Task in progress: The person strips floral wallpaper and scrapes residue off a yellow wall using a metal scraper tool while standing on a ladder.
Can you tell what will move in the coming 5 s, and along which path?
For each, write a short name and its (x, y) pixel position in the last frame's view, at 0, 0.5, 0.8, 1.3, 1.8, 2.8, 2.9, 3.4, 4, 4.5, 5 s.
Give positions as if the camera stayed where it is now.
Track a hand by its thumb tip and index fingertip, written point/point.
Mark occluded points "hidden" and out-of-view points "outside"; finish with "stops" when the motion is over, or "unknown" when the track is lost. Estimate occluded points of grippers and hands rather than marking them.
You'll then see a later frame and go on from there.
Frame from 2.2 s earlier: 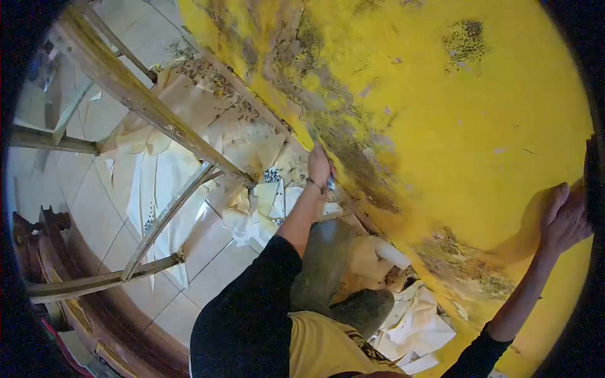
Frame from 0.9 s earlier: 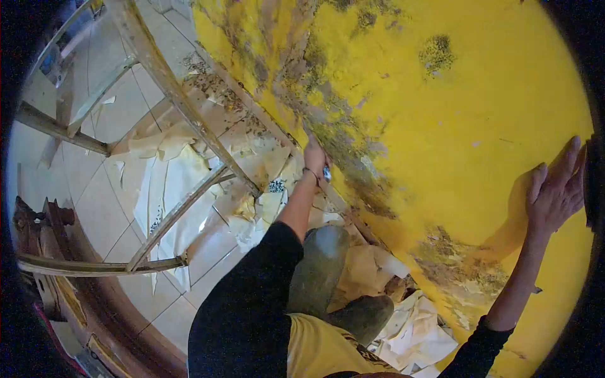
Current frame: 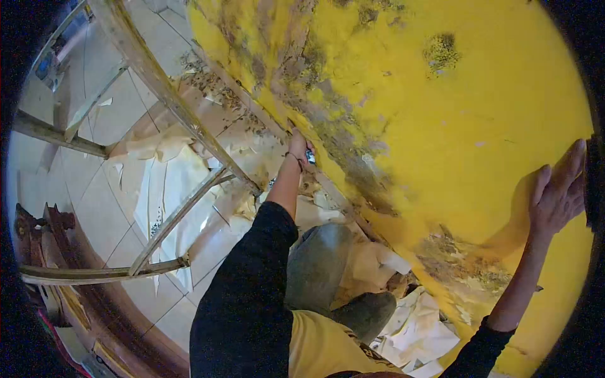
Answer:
metal scraper with dark handle: (299, 138) (297, 139) (293, 134) (283, 119) (286, 123) (298, 118) (303, 117) (296, 112) (373, 192) (394, 204) (379, 171)
left hand: (292, 125)/(307, 143) (298, 129)/(303, 140) (288, 120)/(299, 135) (279, 110)/(291, 121) (282, 110)/(292, 124) (294, 106)/(303, 122) (300, 106)/(311, 122) (289, 102)/(302, 120) (376, 194)/(379, 200) (396, 206)/(399, 218) (386, 169)/(391, 184)

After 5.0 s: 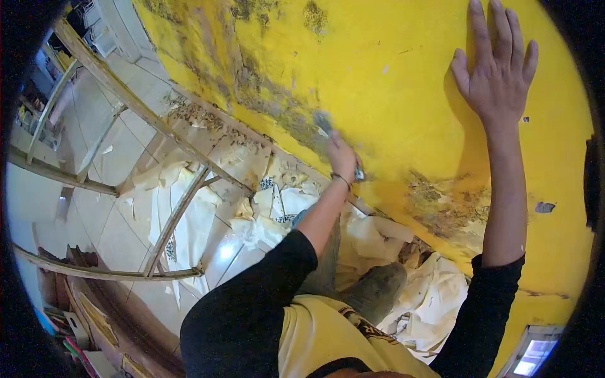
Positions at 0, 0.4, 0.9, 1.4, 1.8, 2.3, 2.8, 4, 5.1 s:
metal scraper with dark handle: (334, 138) (327, 130) (329, 134) (298, 116) (284, 109) (286, 107) (256, 88) (257, 82) (247, 73)
left hand: (338, 134)/(349, 147) (324, 125)/(339, 134) (326, 125)/(344, 141) (289, 103)/(307, 120) (277, 98)/(296, 119) (282, 100)/(298, 110) (248, 81)/(265, 95) (252, 75)/(268, 92) (248, 64)/(266, 86)

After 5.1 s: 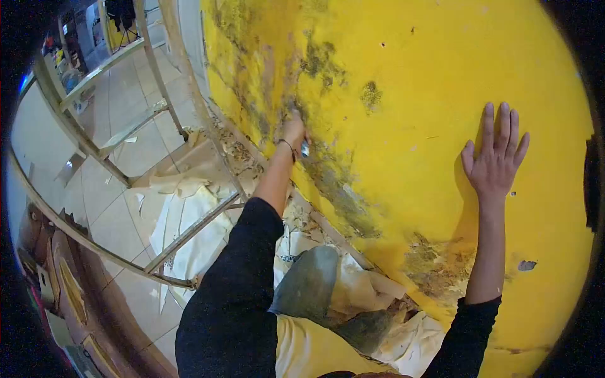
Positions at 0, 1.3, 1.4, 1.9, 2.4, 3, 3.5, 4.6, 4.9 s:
metal scraper with dark handle: (298, 121) (301, 106) (299, 110) (301, 121) (291, 117) (298, 127) (293, 131) (293, 136) (293, 140)
left hand: (301, 114)/(311, 137) (301, 98)/(310, 121) (297, 96)/(306, 117) (293, 105)/(306, 126) (287, 109)/(299, 126) (290, 120)/(303, 136) (288, 122)/(301, 131) (289, 126)/(299, 141) (289, 131)/(300, 146)

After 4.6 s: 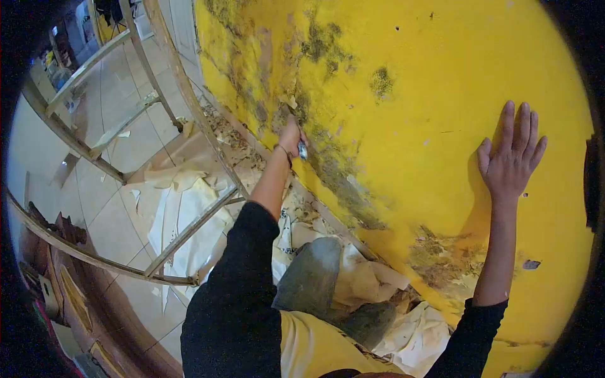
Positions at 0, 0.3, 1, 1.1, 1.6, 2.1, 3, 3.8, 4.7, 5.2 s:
metal scraper with dark handle: (293, 125) (294, 129) (298, 136) (304, 146) (295, 132) (295, 134) (354, 190) (367, 204) (343, 161) (350, 133)
left hand: (289, 114)/(300, 130) (289, 119)/(301, 135) (292, 125)/(303, 142) (299, 132)/(311, 150) (289, 122)/(301, 138) (291, 122)/(304, 138) (352, 178)/(362, 189) (239, 198)/(210, 180) (237, 198)/(220, 189) (236, 196)/(219, 189)

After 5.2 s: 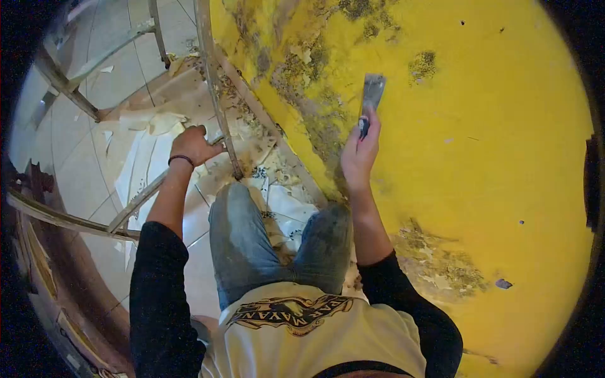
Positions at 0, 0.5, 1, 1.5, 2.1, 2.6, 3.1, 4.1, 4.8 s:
metal scraper with dark handle: (369, 106) (358, 126) (352, 107) (323, 114) (308, 121) (313, 135) (305, 125) (286, 121) (282, 107)
right hand: (359, 128)/(370, 109) (361, 145)/(367, 125) (365, 123)/(355, 109) (332, 129)/(333, 126) (314, 139)/(311, 125) (313, 154)/(311, 141) (304, 142)/(303, 134) (279, 134)/(279, 125) (277, 119)/(276, 109)

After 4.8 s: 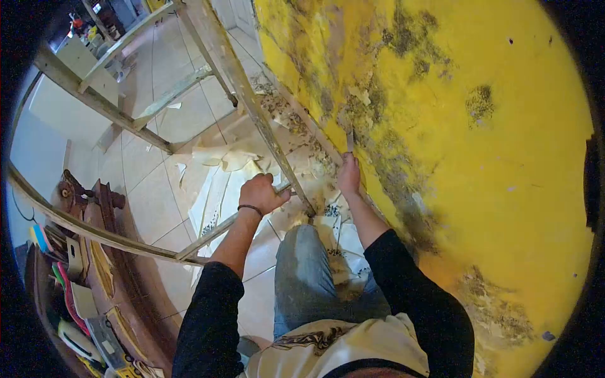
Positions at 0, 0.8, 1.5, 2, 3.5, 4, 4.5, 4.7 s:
metal scraper with dark handle: (350, 148) (354, 96) hidden hidden (333, 147) (323, 140) (331, 164) (328, 141)
right hand: (345, 161)/(344, 150) (355, 124)/(355, 101) (341, 77)/(343, 62) (341, 107)/(339, 97) (332, 156)/(336, 148) (319, 141)/(322, 138) (325, 162)/(331, 157) (325, 150)/(329, 144)

